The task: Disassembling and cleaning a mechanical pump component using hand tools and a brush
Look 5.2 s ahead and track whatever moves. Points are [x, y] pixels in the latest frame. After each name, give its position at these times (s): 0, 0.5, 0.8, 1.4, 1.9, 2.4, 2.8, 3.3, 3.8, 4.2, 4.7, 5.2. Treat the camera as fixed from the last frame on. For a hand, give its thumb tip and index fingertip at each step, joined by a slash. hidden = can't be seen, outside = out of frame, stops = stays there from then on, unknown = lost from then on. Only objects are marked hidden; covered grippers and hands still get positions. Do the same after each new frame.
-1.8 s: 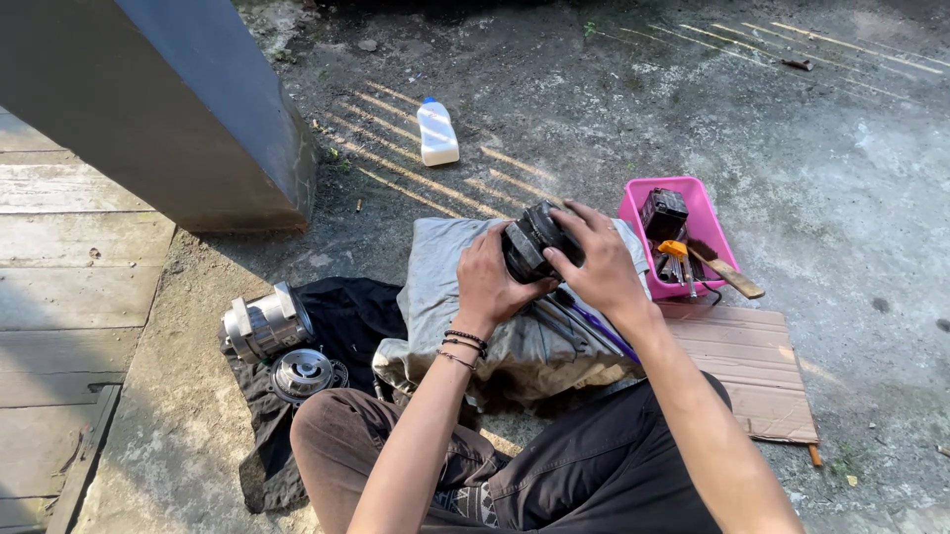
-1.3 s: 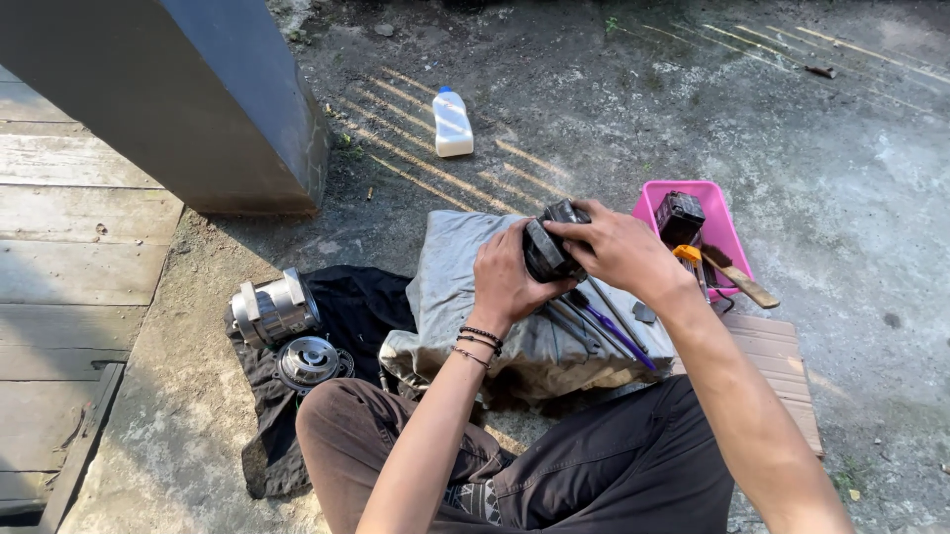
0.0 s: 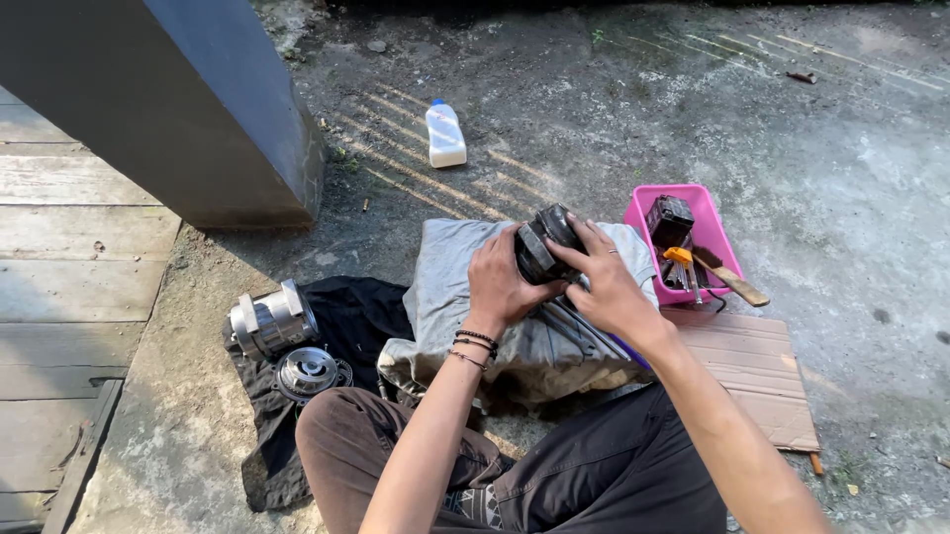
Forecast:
dark metal compressor pump: [546, 246] [552, 249] [554, 248] [544, 251] [531, 267] [495, 276] [473, 284] [508, 316] [525, 327] [523, 342] [522, 355] [522, 365]
left hand: [568, 282]/[525, 225] [565, 286]/[523, 226] [564, 286]/[525, 225] [564, 282]/[523, 228] [487, 326]/[475, 288] [491, 337]/[475, 295] [480, 340]/[478, 310] [503, 319]/[464, 278] [516, 344]/[469, 300] [476, 320]/[470, 304] [488, 329]/[486, 305] [481, 334]/[481, 308]
right hand: [575, 289]/[546, 243] [635, 282]/[625, 309] [607, 278]/[610, 273] [545, 239]/[567, 212] [538, 241]/[561, 207] [479, 289]/[492, 219] [460, 324]/[451, 236] [512, 368]/[519, 269] [535, 385]/[563, 304] [528, 400]/[552, 340] [537, 419]/[558, 383] [510, 449]/[572, 367]

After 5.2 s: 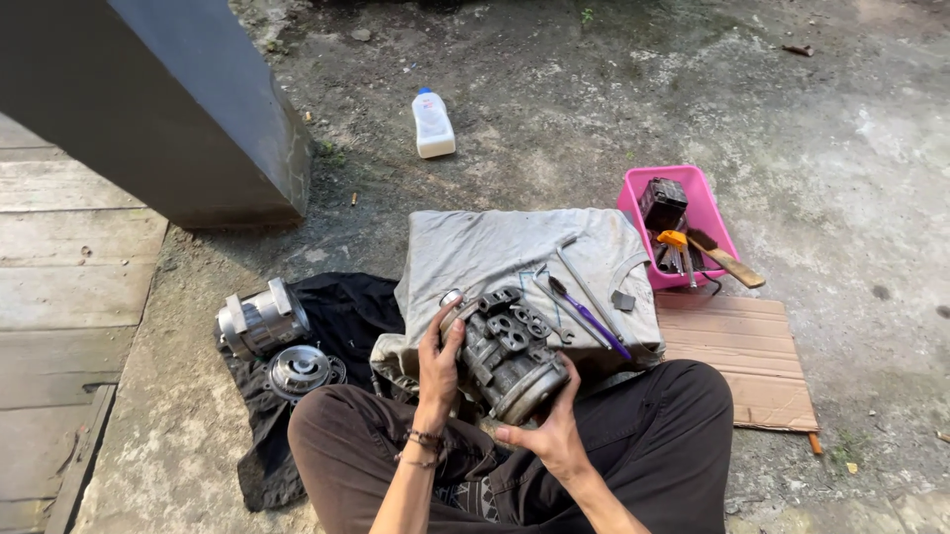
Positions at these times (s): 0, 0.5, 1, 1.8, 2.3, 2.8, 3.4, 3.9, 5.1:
dark metal compressor pump: [505, 353] [505, 341] [469, 324] [467, 274] [444, 242] [462, 243] [470, 249] [474, 250] [449, 235]
purple toothbrush: [588, 316] [588, 316] [588, 316] [588, 316] [588, 316] [585, 311] [581, 305] [571, 298] [525, 256]
left hand: [461, 325]/[460, 299] [433, 322]/[441, 288] [382, 305]/[401, 278] [448, 220]/[451, 207] [454, 212]/[432, 189] [477, 221]/[456, 203] [450, 201]/[477, 195] [490, 229]/[475, 198] [486, 267]/[412, 202]
right hand: [496, 438]/[555, 353] [510, 414]/[572, 323] [475, 388]/[531, 308] [518, 313]/[484, 280] [490, 248]/[475, 271] [519, 263]/[514, 254] [587, 311]/[594, 331] [567, 314]/[574, 289] [561, 276]/[563, 269]

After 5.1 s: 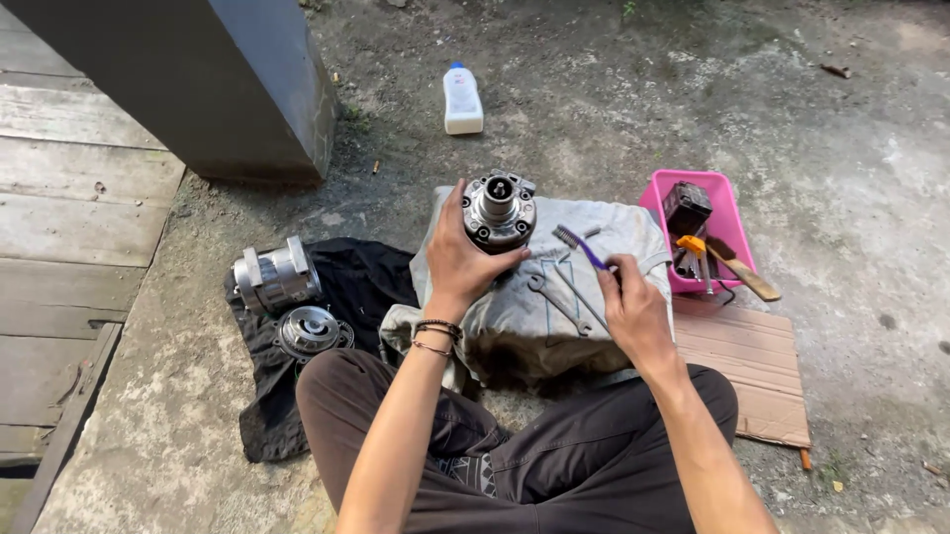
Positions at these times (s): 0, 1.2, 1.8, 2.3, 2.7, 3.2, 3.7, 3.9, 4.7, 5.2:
purple toothbrush: [588, 251] [600, 231] [550, 256] [558, 227] [566, 188] [517, 176] [495, 190] [491, 171] [548, 261] [571, 267]
left hand: [530, 256]/[464, 180] [525, 262]/[468, 182] [521, 267]/[471, 186] [518, 265]/[469, 186] [517, 271]/[467, 192] [516, 271]/[454, 202] [517, 268]/[464, 206] [518, 268]/[463, 204] [525, 262]/[462, 196] [521, 260]/[466, 192]
right hand: [603, 275]/[604, 269] [611, 250]/[612, 247] [563, 271]/[561, 266] [576, 239]/[574, 234] [586, 200]/[584, 199] [548, 177]/[539, 170] [510, 179]/[522, 173] [513, 157]/[522, 152] [571, 287]/[557, 270] [640, 389]/[643, 370]

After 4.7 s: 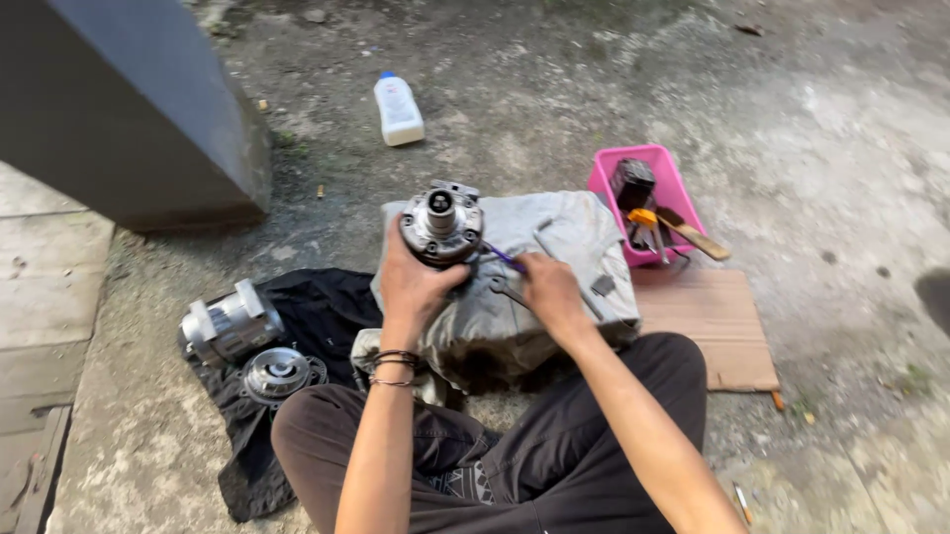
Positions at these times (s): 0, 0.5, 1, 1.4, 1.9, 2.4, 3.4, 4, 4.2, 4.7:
L-shaped socket wrench: [540, 237] [540, 237] [540, 237] [540, 237] [540, 237] [540, 237] [540, 237] [615, 232] [608, 227] [661, 200]
thin metal hex key: [552, 290] [552, 290] [552, 290] [552, 290] [552, 290] [552, 290] [552, 290] [553, 269] [558, 268] [639, 219]
left hand: [473, 262]/[402, 205] [471, 260]/[405, 200] [476, 249]/[413, 196] [463, 254]/[412, 199] [440, 263]/[418, 226] [402, 245]/[398, 251] [545, 289]/[552, 262] [530, 270]/[527, 260] [531, 269]/[529, 255] [534, 261]/[527, 249]
right hand: [528, 277]/[512, 263] [606, 366]/[605, 347] [686, 431]/[692, 414] [718, 446]/[723, 421] [593, 403]/[597, 364] [580, 325]/[574, 359] [550, 303]/[567, 291] [586, 309]/[592, 301] [589, 299]/[593, 299] [647, 249]/[646, 252]

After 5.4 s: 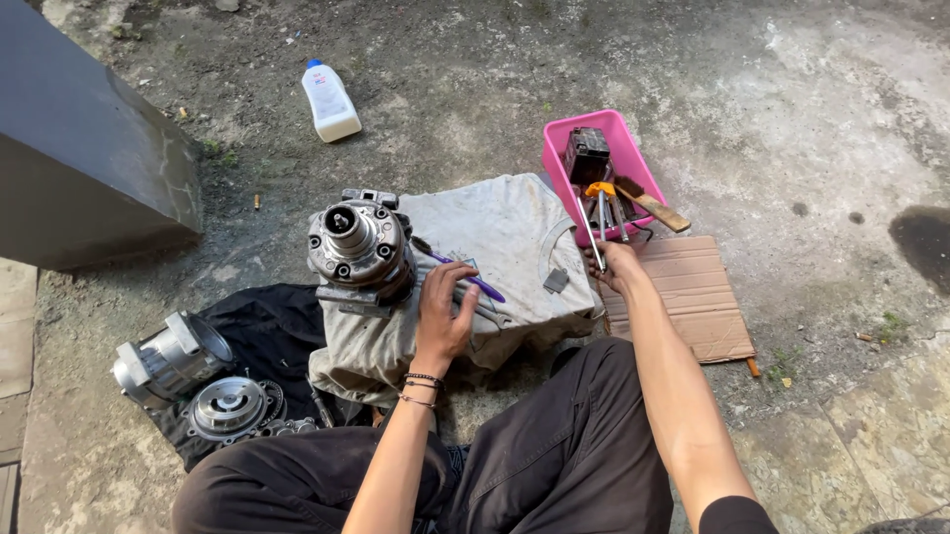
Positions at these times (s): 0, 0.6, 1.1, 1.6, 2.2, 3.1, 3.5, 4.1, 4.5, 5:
dark metal compressor pump: [361, 251] [361, 251] [361, 251] [368, 245] [557, 243] [697, 308] [696, 299] [694, 313] stops
purple toothbrush: [460, 270] [460, 270] [460, 270] [460, 270] [460, 270] [460, 270] [460, 270] [467, 250] [623, 218] [635, 233]
left hand: [477, 286]/[478, 274] [440, 361]/[443, 345] [338, 330]/[332, 317] [341, 251]/[347, 221] [545, 290]/[504, 191] [703, 312]/[680, 280] [665, 323]/[657, 287] [368, 351]/[377, 355] [150, 409]/[151, 398] [184, 384]/[127, 408]
right hand: [598, 240]/[593, 247] [614, 246]/[621, 257] [573, 269]/[580, 243] [319, 293]/[393, 212] [517, 338]/[597, 207] [681, 338]/[718, 297] [705, 328]/[767, 301] [491, 268]/[498, 268] [650, 229]/[645, 217] [693, 229]/[703, 253]

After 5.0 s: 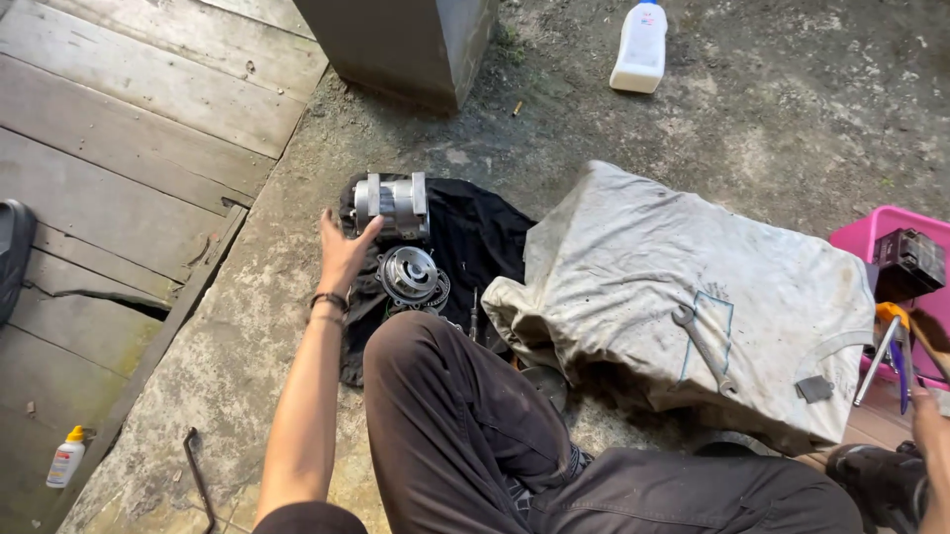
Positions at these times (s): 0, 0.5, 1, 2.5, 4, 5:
silver cylinder housing: [390, 206] [388, 200] [387, 193] [579, 272] [689, 252] [681, 280]
open-end wrench: [704, 347] [704, 347] [704, 347] [704, 347] [704, 347] [689, 332]
left hand: [382, 217]/[326, 206] [388, 207]/[348, 195] [390, 189]/[354, 186] [534, 287]/[535, 262] [605, 241]/[603, 209] [636, 287]/[608, 223]
right hand: [923, 380]/[909, 409] [933, 405]/outside [425, 220]/[446, 190] [618, 346]/[672, 237] [701, 277]/[715, 255] [680, 337]/[696, 339]

